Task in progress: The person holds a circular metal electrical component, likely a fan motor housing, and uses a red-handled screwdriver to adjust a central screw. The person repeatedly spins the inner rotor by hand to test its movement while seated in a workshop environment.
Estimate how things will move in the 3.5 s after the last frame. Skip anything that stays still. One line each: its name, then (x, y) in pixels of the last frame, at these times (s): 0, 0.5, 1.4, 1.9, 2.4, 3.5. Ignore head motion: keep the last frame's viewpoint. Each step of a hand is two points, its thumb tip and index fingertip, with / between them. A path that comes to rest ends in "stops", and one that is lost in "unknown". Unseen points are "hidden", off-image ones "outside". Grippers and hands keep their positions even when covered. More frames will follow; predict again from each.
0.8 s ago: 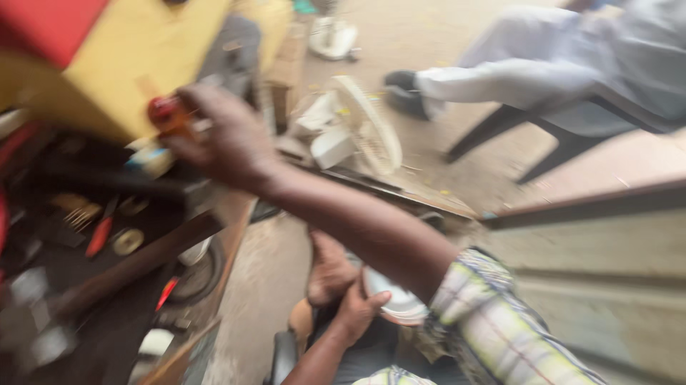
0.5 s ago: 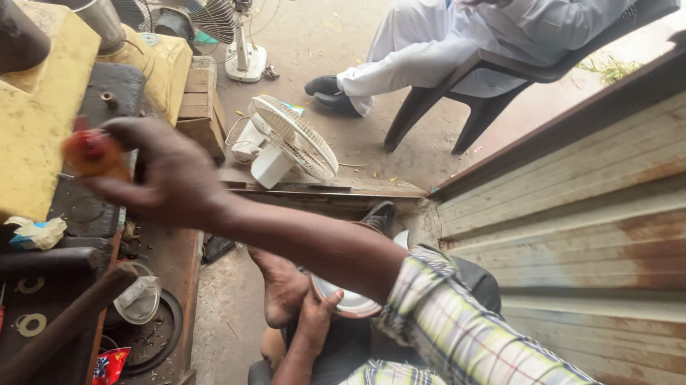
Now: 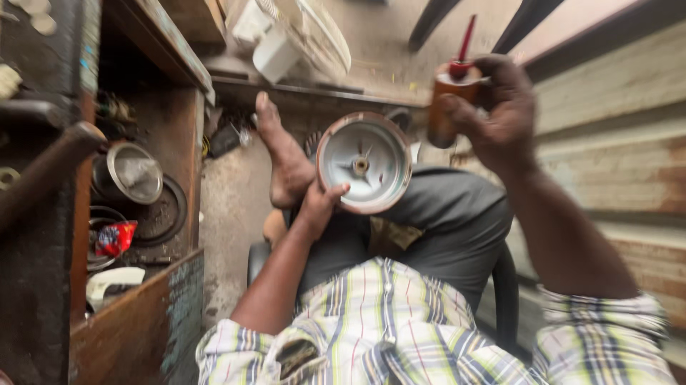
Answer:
round metal fan motor housing: (363, 164) (380, 166) stops
oil bottle with red nozzle: (452, 102) (428, 172) (416, 179) (415, 177) (413, 175) (412, 168)
left hand: (344, 187)/(343, 173) (361, 187)/(362, 173) stops
right hand: (446, 102)/(463, 67) (425, 187)/(431, 159) (420, 197)/(418, 168) (419, 197)/(415, 164) (416, 195)/(412, 166) (412, 183)/(413, 160)

